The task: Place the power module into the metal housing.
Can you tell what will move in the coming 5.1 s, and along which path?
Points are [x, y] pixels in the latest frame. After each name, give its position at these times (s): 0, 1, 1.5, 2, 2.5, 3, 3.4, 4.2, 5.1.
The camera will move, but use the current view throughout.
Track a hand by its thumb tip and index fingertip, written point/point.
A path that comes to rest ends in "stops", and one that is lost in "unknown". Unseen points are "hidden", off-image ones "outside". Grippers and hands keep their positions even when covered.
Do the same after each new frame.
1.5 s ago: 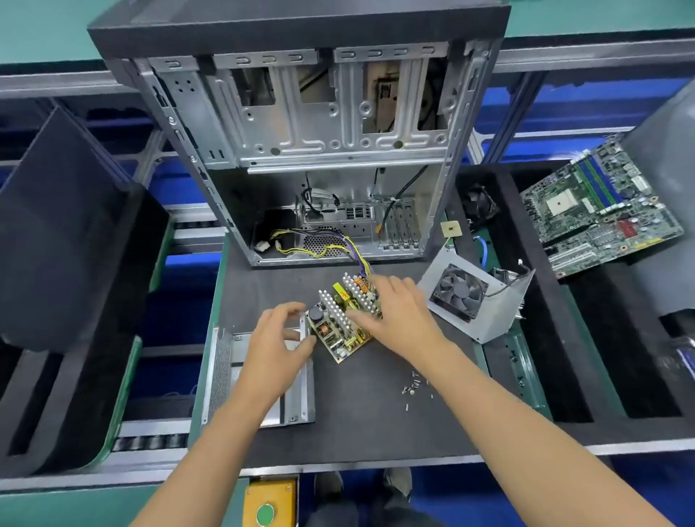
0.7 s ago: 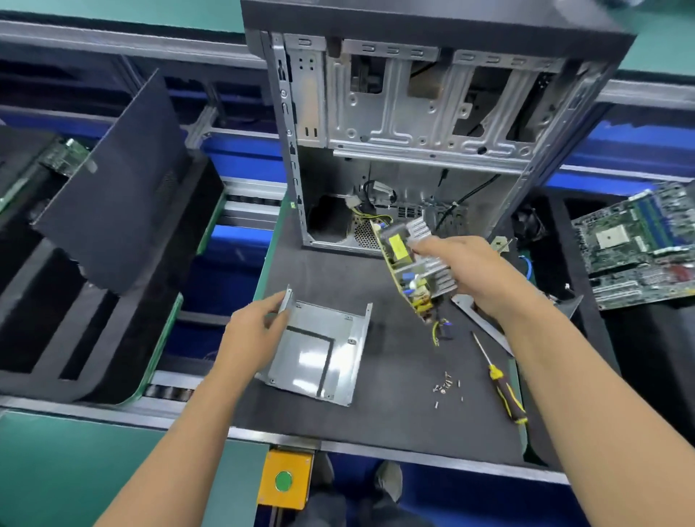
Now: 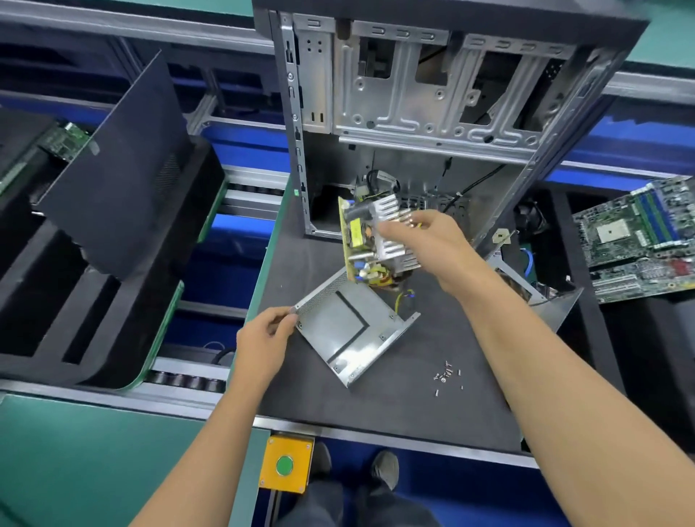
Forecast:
power supply circuit board: [377, 241] [346, 318] [339, 316] [337, 315] [336, 316] [336, 317] [336, 317] [369, 301] [366, 308]
left hand: [294, 316]/[298, 312] [301, 293]/[306, 294] [302, 292]/[308, 293] [301, 292]/[305, 293] [301, 290]/[304, 292] [301, 291]/[304, 293] [300, 291]/[304, 291] [390, 312]/[352, 261] [388, 320]/[359, 268]
right hand: [376, 221]/[401, 220] [336, 311]/[367, 284] [328, 304]/[361, 286] [326, 301]/[359, 282] [331, 306]/[359, 280] [328, 304]/[360, 282] [330, 301]/[361, 281] [383, 231]/[388, 243] [415, 291]/[409, 290]

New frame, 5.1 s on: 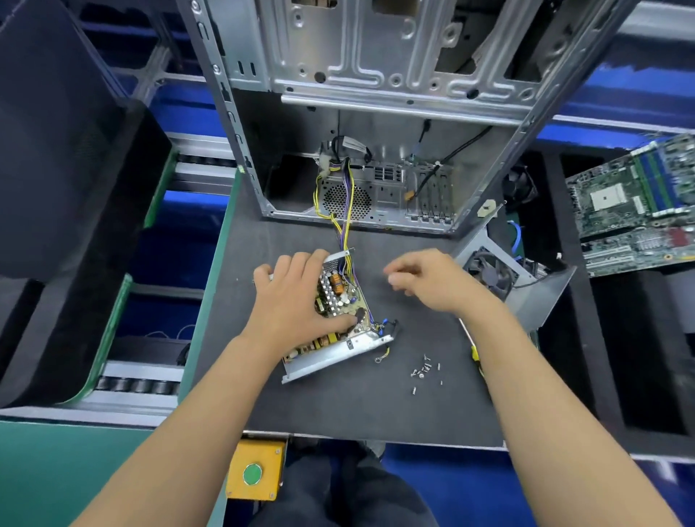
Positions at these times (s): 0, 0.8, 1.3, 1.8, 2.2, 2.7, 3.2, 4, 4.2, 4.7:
power supply circuit board: [332, 304] [318, 305] [322, 311] [320, 309] [315, 299] [316, 305] stops
left hand: [357, 319]/[324, 257] [348, 330]/[352, 339] [376, 336]/[366, 361] [387, 363]/[367, 357] [357, 330]/[347, 344] [368, 359]/[364, 324] [367, 352]/[353, 321] [365, 357]/[338, 340] [367, 366]/[333, 356] [352, 363]/[318, 357]
right hand: [389, 282]/[382, 280] [383, 296]/[384, 298] [394, 306]/[390, 317] [381, 301]/[386, 306] [374, 312]/[378, 311] [388, 332]/[377, 342] [371, 356]/[382, 337] [378, 351]/[362, 338] [375, 355]/[357, 340] [376, 356]/[357, 346]

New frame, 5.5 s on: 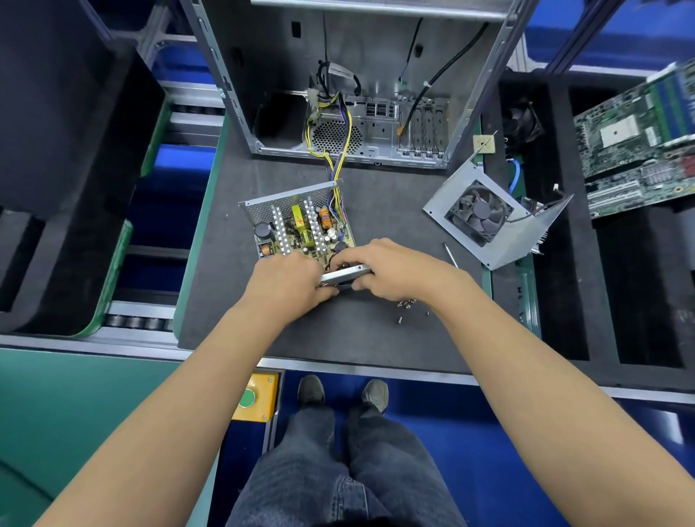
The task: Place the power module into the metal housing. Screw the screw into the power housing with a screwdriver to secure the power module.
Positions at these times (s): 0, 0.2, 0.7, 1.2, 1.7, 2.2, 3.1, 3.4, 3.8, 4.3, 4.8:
left hand: [337, 283]/[309, 277] [335, 281]/[310, 273] [335, 279]/[320, 269] [336, 284]/[320, 281] [336, 285]/[321, 282] [334, 283]/[326, 279] [336, 283]/[324, 277] [344, 273]/[329, 265] [352, 268]/[359, 245] stops
right hand: [355, 282]/[330, 267] [356, 276]/[332, 266] [352, 284]/[330, 267] [364, 281]/[361, 267] [364, 277]/[356, 268] [358, 282]/[343, 259] [365, 278]/[361, 269] [371, 261]/[362, 254] [372, 262]/[366, 256] [402, 314]/[409, 309] [454, 258]/[457, 254]

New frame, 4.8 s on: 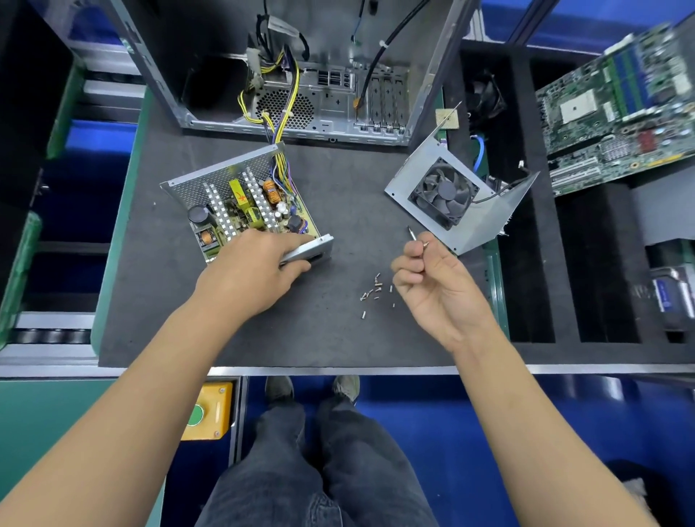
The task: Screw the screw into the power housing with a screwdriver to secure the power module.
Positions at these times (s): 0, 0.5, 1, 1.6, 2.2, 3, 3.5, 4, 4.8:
small silver screw: [425, 246] [409, 239] [402, 249] [389, 257] [376, 265] stops
left hand: [306, 258]/[313, 231] [322, 261]/[308, 218] [302, 244]/[293, 222] [295, 240]/[293, 226] [291, 242]/[289, 227] [292, 243]/[291, 232] [304, 264]/[298, 229] [308, 273]/[302, 224] [367, 286]/[371, 279]
right hand: [420, 244]/[423, 239] [407, 236]/[401, 230] [405, 249]/[402, 246] [394, 259]/[386, 258] [381, 288]/[381, 287] [378, 278]/[383, 275] [370, 299]/[378, 299] [375, 288]/[375, 281] [371, 277]/[383, 274]

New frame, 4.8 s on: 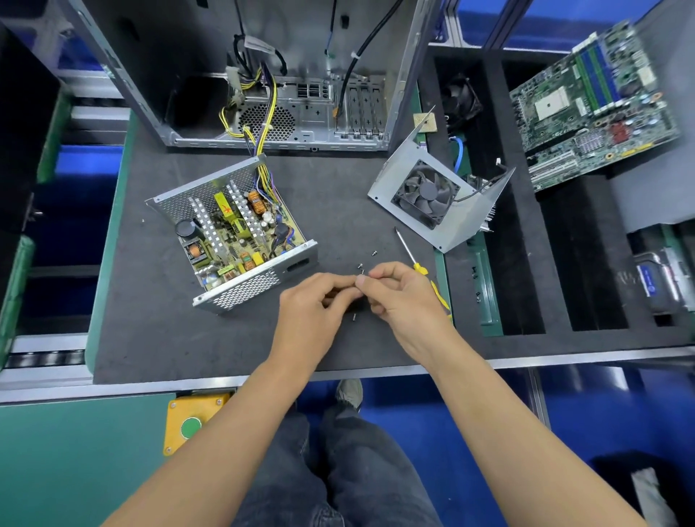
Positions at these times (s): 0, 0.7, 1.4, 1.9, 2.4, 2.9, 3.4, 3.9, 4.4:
yellow and black screwdriver: [421, 271] [390, 276] [372, 291] [361, 309] [348, 315] [345, 313] stops
small silver screw: [357, 284] [339, 284] [321, 285] [315, 283] [316, 272] [318, 269] [318, 267] [315, 263] [315, 261]
left hand: [354, 288]/[357, 282] [320, 282]/[320, 272] [313, 286]/[317, 279] [310, 284]/[316, 279] [316, 270]/[320, 270] [318, 267]/[320, 269] [318, 264]/[320, 266] [309, 266]/[290, 223] [301, 262]/[310, 224]
right hand: [358, 279]/[369, 276] [394, 280]/[388, 266] [389, 294]/[370, 286] [365, 312]/[354, 309] [345, 322]/[342, 311] [343, 320]/[338, 311] [342, 318]/[338, 307] stops

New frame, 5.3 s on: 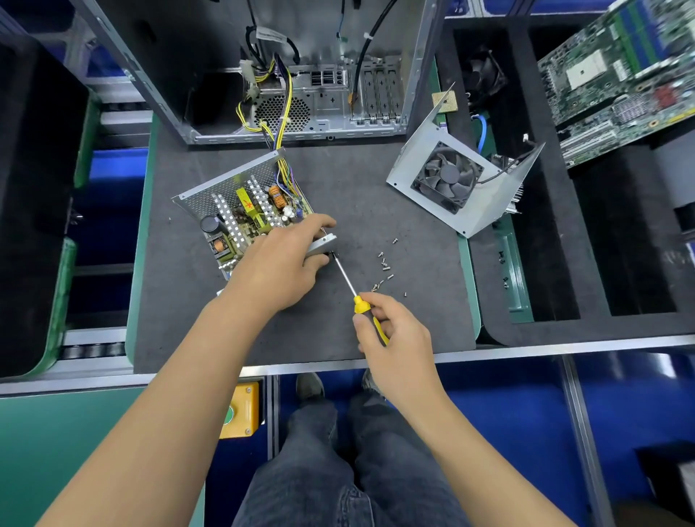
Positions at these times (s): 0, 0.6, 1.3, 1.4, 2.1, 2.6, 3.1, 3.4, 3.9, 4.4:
power supply circuit board: [252, 219] [254, 219] [253, 218] [253, 219] [254, 219] [250, 211] [244, 208] stops
perforated metal power housing: [256, 227] [258, 226] [257, 226] [257, 226] [259, 224] [259, 218] [258, 213] stops
yellow and black screwdriver: [362, 305] [362, 308] [361, 309] [363, 307] [375, 294] [390, 268] [393, 248] [386, 245] stops
small silver screw: [335, 255] [334, 256] [334, 256] [334, 256] [340, 248] [341, 231] [340, 211] stops
left hand: [325, 252]/[334, 220] [322, 255]/[334, 231] [326, 251]/[333, 238] [324, 251]/[331, 241] [327, 243]/[315, 254] [327, 229]/[317, 241] [325, 211]/[316, 225] [324, 203]/[314, 218] stops
right hand: [357, 314]/[354, 299] [357, 316]/[353, 301] [348, 323]/[363, 304] [357, 314]/[362, 309] [374, 308]/[385, 298] [410, 267]/[400, 267] [404, 263]/[408, 254] [394, 268]/[397, 252] [408, 242]/[399, 253] [400, 261]/[406, 249]

